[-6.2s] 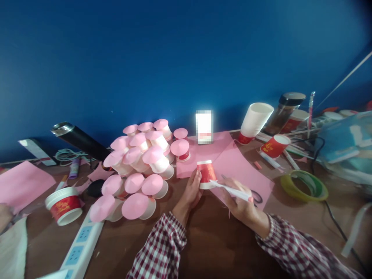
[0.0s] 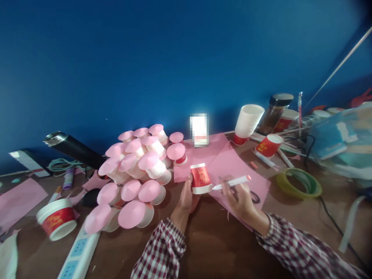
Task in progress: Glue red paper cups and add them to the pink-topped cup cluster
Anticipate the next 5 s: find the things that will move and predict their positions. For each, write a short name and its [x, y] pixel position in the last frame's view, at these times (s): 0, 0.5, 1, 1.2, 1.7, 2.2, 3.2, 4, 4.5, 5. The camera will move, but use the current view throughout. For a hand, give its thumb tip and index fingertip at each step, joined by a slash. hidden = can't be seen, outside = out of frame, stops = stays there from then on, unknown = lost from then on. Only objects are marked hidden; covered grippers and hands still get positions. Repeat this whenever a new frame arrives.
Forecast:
white pen with pink end: [232, 182] [233, 188] [232, 190] [232, 191] [231, 188] [228, 188] stops

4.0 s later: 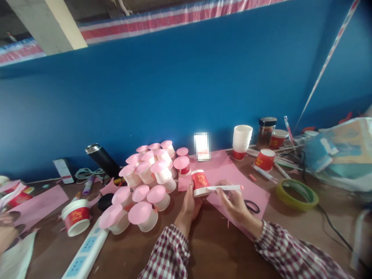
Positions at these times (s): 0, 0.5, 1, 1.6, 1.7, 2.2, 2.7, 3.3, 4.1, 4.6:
right hand: [217, 186]/[215, 190] [216, 187]/[212, 187] [215, 188]/[211, 190] [214, 190]/[210, 192] [213, 191]/[210, 194] [215, 190]/[213, 194] [215, 190]/[211, 193] [215, 190]/[212, 197] [215, 189]/[213, 195] [216, 191]/[214, 198]

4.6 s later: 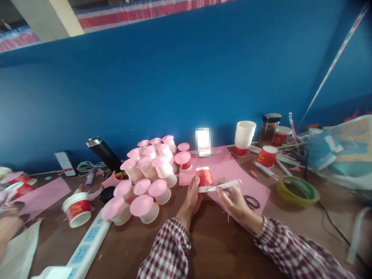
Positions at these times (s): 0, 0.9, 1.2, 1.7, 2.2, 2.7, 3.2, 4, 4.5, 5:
right hand: [217, 186]/[216, 193] [216, 184]/[213, 186] [216, 183]/[213, 186] [215, 184]/[213, 186] [216, 184]/[214, 189] [216, 183]/[216, 188] [219, 181]/[219, 187] [216, 183]/[213, 185] [215, 184]/[213, 191] [215, 185]/[213, 191]

